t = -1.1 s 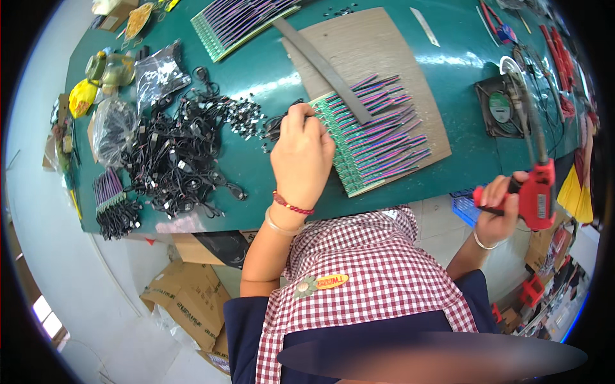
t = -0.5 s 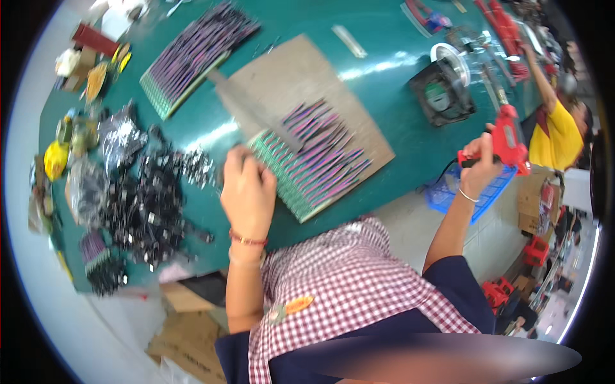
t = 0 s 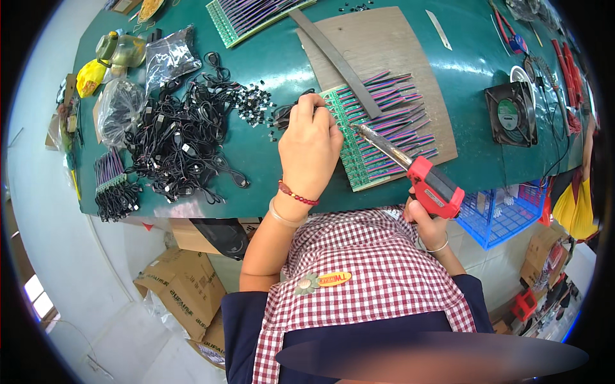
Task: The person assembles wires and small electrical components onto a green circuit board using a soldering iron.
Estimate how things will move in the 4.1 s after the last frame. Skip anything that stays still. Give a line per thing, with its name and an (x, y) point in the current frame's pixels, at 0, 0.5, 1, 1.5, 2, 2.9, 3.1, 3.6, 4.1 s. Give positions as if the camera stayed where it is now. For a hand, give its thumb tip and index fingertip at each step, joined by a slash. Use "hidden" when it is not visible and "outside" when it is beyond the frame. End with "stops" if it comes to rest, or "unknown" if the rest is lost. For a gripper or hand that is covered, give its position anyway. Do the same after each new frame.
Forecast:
red soldering gun: (432, 187) (435, 187) (440, 186) (442, 183) (455, 171) (394, 139) (406, 142) (407, 128) (412, 123)
coiled black USB cable: (237, 178) (237, 178) (237, 178) (237, 178) (225, 161) (335, 184) (339, 184) (331, 177) (334, 176)
left hand: (331, 127)/(328, 125) (332, 125)/(329, 125) (331, 125)/(330, 125) (331, 127)/(329, 121) (245, 163)/(231, 172) (347, 189)/(345, 166) (350, 184)/(354, 182) (346, 171)/(345, 169) (350, 166)/(351, 161)
right hand: (412, 204)/(413, 189) (411, 202)/(413, 186) (415, 201)/(418, 181) (415, 198)/(417, 178) (430, 186)/(428, 164) (357, 177)/(356, 168) (367, 176)/(368, 162) (372, 159)/(374, 149) (378, 157)/(383, 134)

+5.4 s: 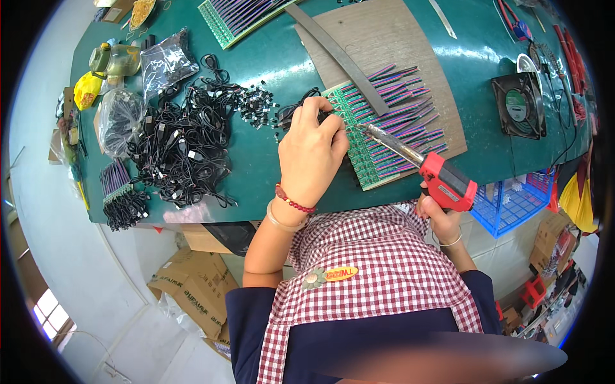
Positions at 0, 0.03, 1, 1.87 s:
right hand: (425, 199)/(424, 182) (424, 199)/(424, 182) (419, 205)/(423, 193) (421, 209)/(423, 200)

